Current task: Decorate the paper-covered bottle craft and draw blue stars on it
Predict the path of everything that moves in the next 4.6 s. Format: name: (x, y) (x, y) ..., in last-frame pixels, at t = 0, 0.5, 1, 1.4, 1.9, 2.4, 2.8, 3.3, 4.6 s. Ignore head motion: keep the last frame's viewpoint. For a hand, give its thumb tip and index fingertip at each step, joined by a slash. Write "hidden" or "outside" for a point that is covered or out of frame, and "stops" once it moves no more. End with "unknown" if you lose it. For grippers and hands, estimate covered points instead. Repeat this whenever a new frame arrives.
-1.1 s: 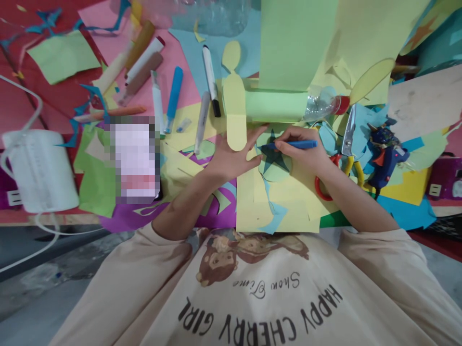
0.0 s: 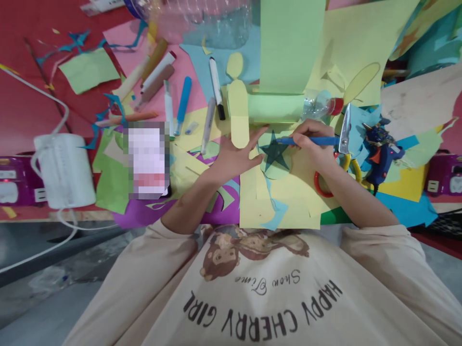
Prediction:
paper-covered bottle airplane: (279, 107) (280, 99) (277, 92) (271, 116) (273, 121) (272, 119) (272, 119) (277, 117) (276, 117)
blue marker: (309, 141) (334, 94) (331, 115) (292, 171) (340, 178) (321, 176) (311, 171) (322, 162) (284, 156)
left hand: (260, 155)/(265, 128) (256, 143)/(263, 122) (280, 165)/(283, 131) (265, 172)/(251, 136) (236, 149)/(233, 121) (217, 99)/(213, 69) (262, 159)/(265, 138) (268, 160)/(268, 137) (263, 159)/(269, 141)
right hand: (290, 135)/(294, 146) (307, 126)/(311, 97) (292, 133)/(313, 118) (265, 179)/(270, 162) (352, 185)/(330, 152) (335, 179)/(307, 152) (321, 172)/(295, 153) (323, 162)/(308, 149) (268, 157)/(269, 161)

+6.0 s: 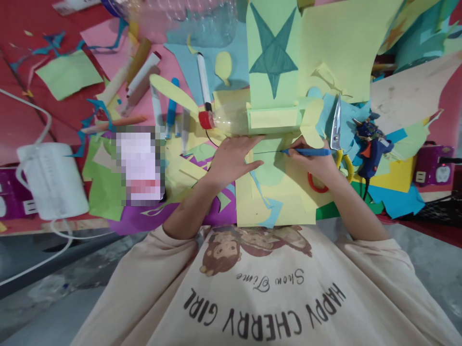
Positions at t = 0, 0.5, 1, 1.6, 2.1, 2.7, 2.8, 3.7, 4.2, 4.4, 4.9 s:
blue marker: (307, 152) (308, 152) (315, 155) (308, 159) (307, 161) (299, 174) (296, 177) (283, 191) (294, 156) (291, 151) (289, 149)
right hand: (291, 153)/(292, 155) (293, 153)/(295, 154) (299, 149)/(293, 148) (294, 154)/(291, 155) (294, 156)/(291, 158) (287, 168)/(285, 172) (285, 171)/(284, 175) (272, 186)/(271, 191) (278, 155)/(279, 153) (276, 149)/(276, 147) (276, 147)/(276, 144)

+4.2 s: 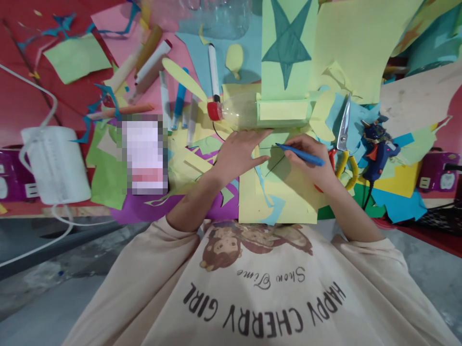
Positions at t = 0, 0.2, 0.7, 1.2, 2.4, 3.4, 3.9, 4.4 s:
blue marker: (300, 154) (297, 149) (296, 146) (295, 150) (292, 173) (304, 169) (298, 145) (295, 147)
right hand: (284, 153)/(285, 150) (283, 146)/(283, 144) (283, 145)/(283, 141) (281, 149)/(280, 147) (276, 172)/(278, 174) (286, 165)/(284, 167) (281, 142)/(282, 141) (279, 143)/(279, 143)

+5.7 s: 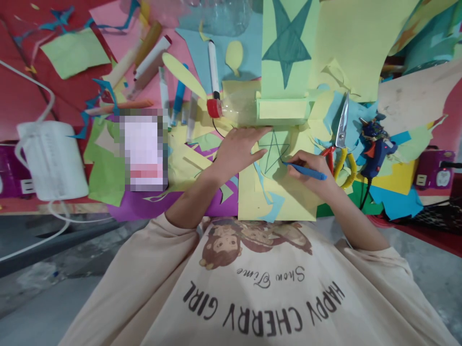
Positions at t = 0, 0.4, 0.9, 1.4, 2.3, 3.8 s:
blue marker: (305, 170) (308, 178) (310, 178) (311, 159) (280, 150) (306, 173)
right hand: (289, 169)/(292, 170) (291, 177)/(295, 178) (292, 177)/(295, 179) (287, 159)/(287, 158) (264, 153)/(270, 153) (288, 176)/(292, 176)

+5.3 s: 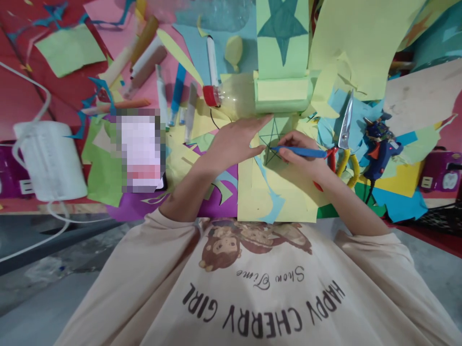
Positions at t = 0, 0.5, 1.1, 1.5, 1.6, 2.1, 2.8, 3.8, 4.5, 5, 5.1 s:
blue marker: (300, 151) (296, 155) (294, 160) (293, 163) (293, 164) (295, 156) (293, 161) (296, 158) stops
right hand: (277, 148)/(281, 149) (277, 153)/(280, 155) (278, 160)/(281, 163) (278, 166)/(282, 169) (278, 166)/(282, 169) (277, 154)/(276, 154) (276, 162)/(278, 166) (279, 160)/(280, 163) (279, 153)/(283, 158) (279, 153)/(283, 158) (278, 157)/(282, 162)

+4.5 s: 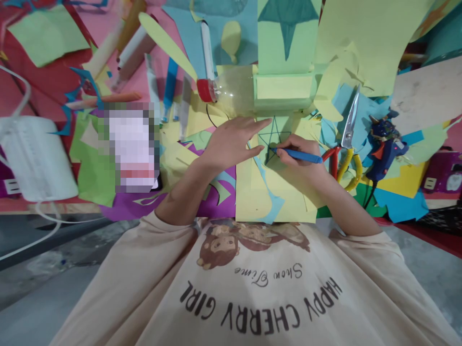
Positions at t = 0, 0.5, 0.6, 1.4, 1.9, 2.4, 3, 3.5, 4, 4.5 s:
right hand: (279, 152)/(283, 157) (279, 153)/(284, 158) (278, 156)/(282, 161) (279, 153)/(284, 159) (280, 153)/(285, 159) (280, 154)/(285, 159) (282, 154)/(288, 159) (283, 155)/(290, 161) (283, 156)/(289, 162) (279, 160)/(284, 167)

